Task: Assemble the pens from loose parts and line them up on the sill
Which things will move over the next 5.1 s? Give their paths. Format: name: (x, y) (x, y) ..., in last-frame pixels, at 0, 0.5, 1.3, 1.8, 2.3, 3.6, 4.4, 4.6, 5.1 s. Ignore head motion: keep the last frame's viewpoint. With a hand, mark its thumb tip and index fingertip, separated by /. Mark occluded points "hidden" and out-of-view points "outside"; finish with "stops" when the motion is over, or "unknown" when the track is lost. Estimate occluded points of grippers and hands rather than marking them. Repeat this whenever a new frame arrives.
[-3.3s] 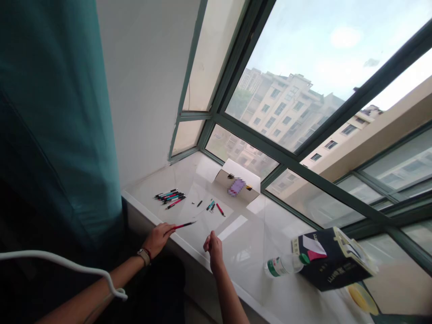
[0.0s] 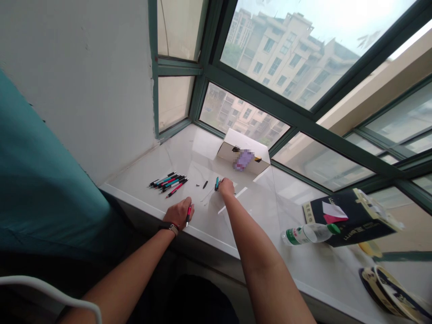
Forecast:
left hand: (193, 205)/(191, 207) (193, 205)/(191, 207) (193, 206)/(191, 207) (193, 206)/(191, 207) (195, 205)/(192, 208) (195, 211)/(187, 208) (194, 211)/(188, 212) (193, 212)/(188, 214) (191, 211)/(184, 221)
right hand: (221, 184)/(221, 185) (223, 187)/(222, 185) (223, 188)/(223, 186) (222, 187)/(221, 186) (224, 188)/(223, 188) (203, 200)/(198, 198) (202, 203)/(197, 202) (202, 202)/(199, 206) (200, 201)/(204, 213)

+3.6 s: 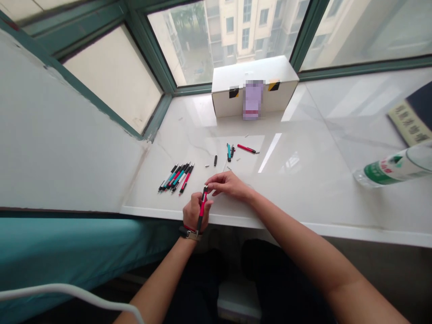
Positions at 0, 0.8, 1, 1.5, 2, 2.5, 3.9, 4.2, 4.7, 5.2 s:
red pen with black grip: (202, 210) (199, 212) (198, 214) (198, 214) (197, 214) (199, 213) (189, 202) (189, 203) (189, 204) (193, 203)
left hand: (209, 201)/(203, 198) (205, 203)/(205, 202) (204, 205)/(205, 205) (203, 204)/(204, 214) (202, 204)/(204, 213) (203, 203)/(204, 213) (190, 191)/(200, 208) (191, 191)/(200, 209) (192, 192)/(202, 209) (198, 192)/(203, 209)
right hand: (210, 186)/(206, 185) (211, 190)/(207, 190) (209, 190)/(210, 194) (207, 190)/(220, 199) (207, 191)/(217, 196) (206, 189)/(215, 196) (208, 188)/(209, 191) (208, 187)/(216, 197) (209, 189)/(214, 196) (217, 184)/(216, 190)

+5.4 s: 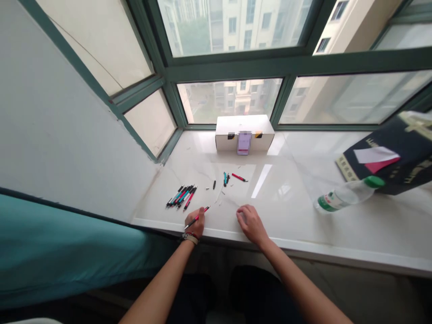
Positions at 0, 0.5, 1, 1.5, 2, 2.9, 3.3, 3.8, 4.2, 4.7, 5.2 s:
red pen with black grip: (196, 218) (198, 219) (192, 215) (190, 204) (193, 195) (196, 201) (197, 200) (199, 198) (198, 198) (197, 197) (192, 196)
left hand: (202, 208)/(203, 222) (205, 209)/(206, 217) (199, 208)/(199, 216) (194, 206)/(190, 210) (193, 199)/(190, 198) (185, 210)/(194, 201) (190, 212)/(199, 206) (191, 210)/(196, 209) (193, 215)/(194, 208) (192, 202)/(192, 200) (188, 201)/(185, 202)
right hand: (240, 214)/(238, 214) (265, 216)/(267, 206) stops

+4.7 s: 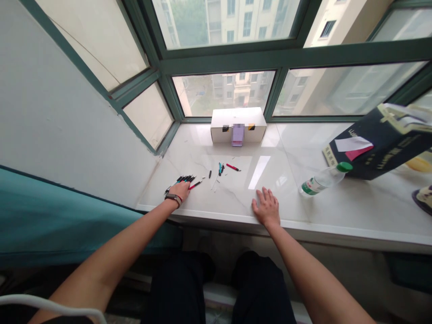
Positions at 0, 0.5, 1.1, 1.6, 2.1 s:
left hand: (190, 189)/(190, 188) (186, 189)/(183, 190) (183, 193)/(172, 178) (183, 192)/(177, 183) (187, 194)/(183, 184)

